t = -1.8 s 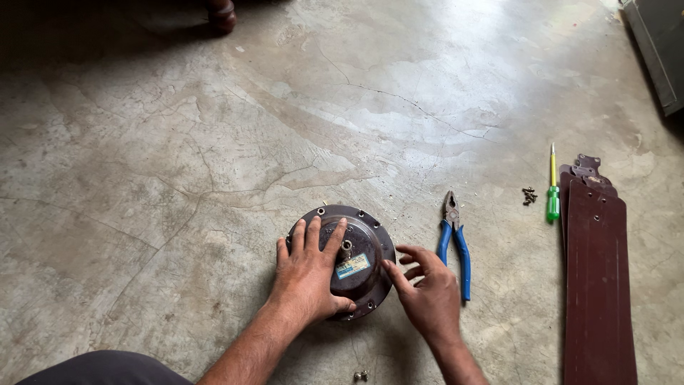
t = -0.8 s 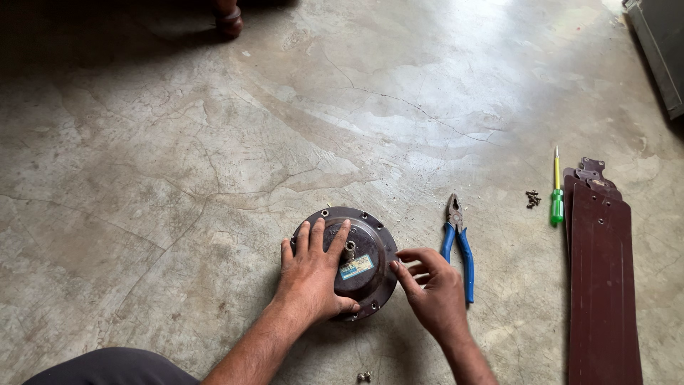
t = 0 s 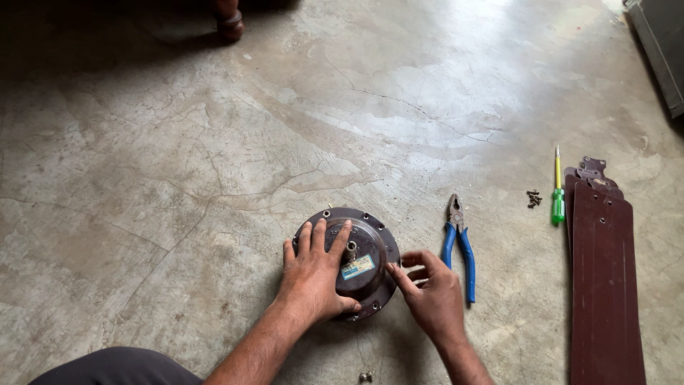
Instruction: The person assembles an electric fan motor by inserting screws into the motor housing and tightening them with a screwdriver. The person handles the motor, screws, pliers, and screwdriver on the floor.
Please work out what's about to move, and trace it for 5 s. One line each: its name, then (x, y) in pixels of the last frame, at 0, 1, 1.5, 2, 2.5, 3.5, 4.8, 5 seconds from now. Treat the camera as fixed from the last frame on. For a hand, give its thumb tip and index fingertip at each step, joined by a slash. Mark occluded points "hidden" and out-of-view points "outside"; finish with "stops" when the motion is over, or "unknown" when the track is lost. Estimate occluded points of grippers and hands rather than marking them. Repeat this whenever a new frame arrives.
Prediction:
round brown fan motor: (347, 264) (347, 265) (348, 265) (346, 257) (368, 265) (394, 271) (392, 273) (394, 281)
small metal screw: (395, 264) (398, 263) (408, 271) hidden hidden hidden hidden hidden
left hand: (356, 314)/(346, 222) (356, 315)/(346, 223) (363, 317)/(345, 223) (359, 229)/(342, 205) (363, 225)/(368, 210) (374, 226)/(395, 222) (369, 228)/(394, 226) (370, 228)/(395, 228)
right hand: (394, 271)/(402, 263) (400, 268)/(403, 265) (410, 276)/(413, 273) (405, 265)/(396, 254) (416, 260)/(391, 251) (404, 298)/(436, 229) (433, 295)/(440, 245) (392, 315)/(439, 242)

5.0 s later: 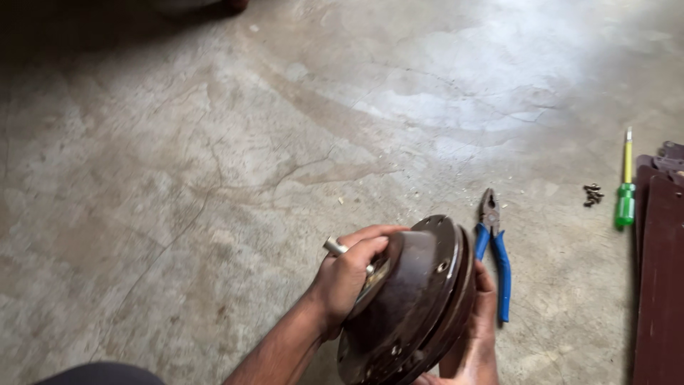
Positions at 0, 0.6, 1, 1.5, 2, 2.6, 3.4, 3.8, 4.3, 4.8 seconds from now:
round brown fan motor: (408, 305) (396, 304) (390, 306) (396, 302) (389, 301) (385, 301) (366, 293) (364, 291) (362, 283) (361, 281)
left hand: (379, 238)/(413, 236) (367, 243)/(396, 242) (365, 245)/(395, 244) (366, 241)/(391, 239) (369, 240)/(396, 237) (370, 240)/(396, 240) (367, 239)/(382, 233) (365, 236)/(373, 225) (369, 237)/(363, 219) (379, 252)/(361, 215)
right hand: (403, 355)/(469, 255) (399, 344)/(448, 260) (412, 342)/(439, 261) (443, 346)/(439, 285) (450, 329)/(428, 293) (441, 322)/(429, 314) (415, 314)/(392, 283) (413, 307)/(397, 282) (412, 307)/(403, 275) (410, 300)/(402, 275)

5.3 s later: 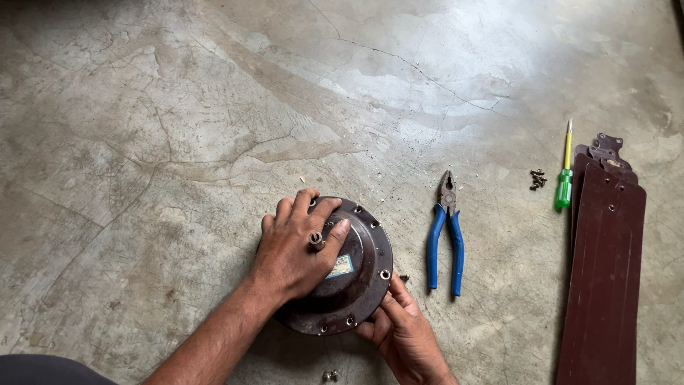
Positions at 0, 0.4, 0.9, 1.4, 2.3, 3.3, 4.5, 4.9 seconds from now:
round brown fan motor: (331, 267) (325, 266) (326, 274) (331, 262) (351, 251) (347, 250) (340, 250) (339, 248)
left hand: (343, 228)/(334, 203) (345, 236)/(335, 205) (351, 257)/(330, 201) (292, 214)/(282, 219) (291, 201)/(294, 216) (297, 202)/(300, 211) (294, 208)/(286, 213) (292, 207)/(285, 213)
right hand: (379, 284)/(369, 261) (382, 281)/(361, 258) (378, 289)/(366, 262) (381, 285)/(372, 270) (415, 283)/(394, 280) (392, 288)/(385, 275) (386, 281)/(389, 281) (387, 282)/(384, 284)

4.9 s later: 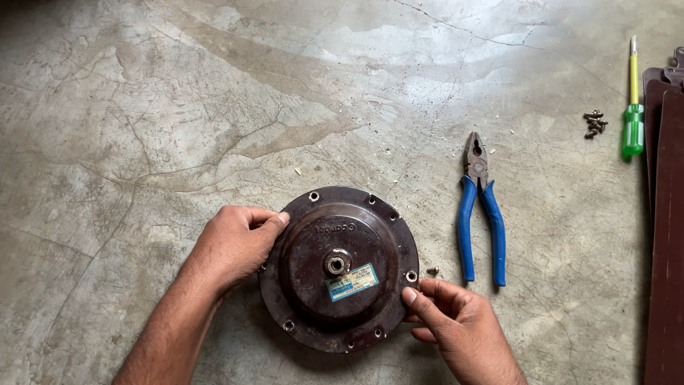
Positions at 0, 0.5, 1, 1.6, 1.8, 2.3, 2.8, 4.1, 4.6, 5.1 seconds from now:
round brown fan motor: (339, 268) (333, 299) outside outside outside outside (333, 328) (337, 291) stops
small metal screw: outside outside outside outside outside outside hidden (428, 280) (417, 278) (419, 280)
left hand: (285, 219)/(281, 224) (281, 230)/(285, 244) (234, 248)/(243, 259) unknown
right hand: (408, 290)/(407, 289) (413, 299)/(406, 291) (473, 353)/(460, 323) outside outside outside outside (422, 291)/(415, 275) (408, 286)/(404, 267) (409, 291)/(408, 267)

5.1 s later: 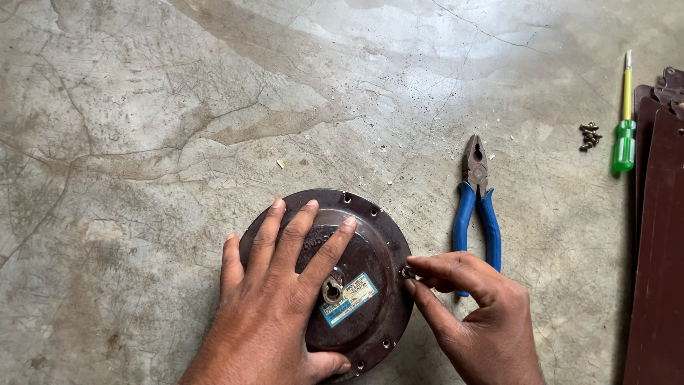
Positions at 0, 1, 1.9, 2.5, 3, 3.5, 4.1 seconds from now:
right hand: (410, 287)/(412, 263) (411, 290)/(417, 259) (412, 285)/(409, 265) (411, 293)/(413, 256) (408, 281)/(411, 258) (409, 292)/(413, 248) (404, 290)/(412, 252)

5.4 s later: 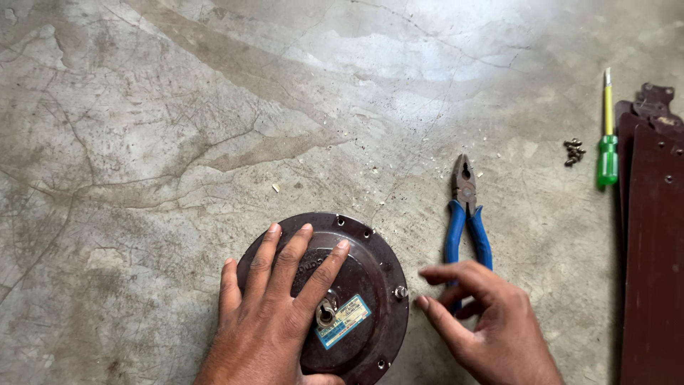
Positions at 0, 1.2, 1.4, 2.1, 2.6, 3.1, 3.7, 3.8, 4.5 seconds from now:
small metal screw: hidden (421, 253) (400, 241) (405, 267) (401, 272) (394, 274) stops
left hand: outside/(349, 242) (335, 367)/(304, 231) (342, 377)/(317, 229) (316, 333)/(319, 235) (310, 328)/(320, 239) (312, 331)/(321, 242) stops
right hand: (421, 302)/(421, 277) (419, 267)/(418, 251) (403, 256)/(402, 235) (408, 279)/(408, 262) (402, 284)/(400, 264) (392, 286)/(393, 261) (393, 281)/(400, 270) stops

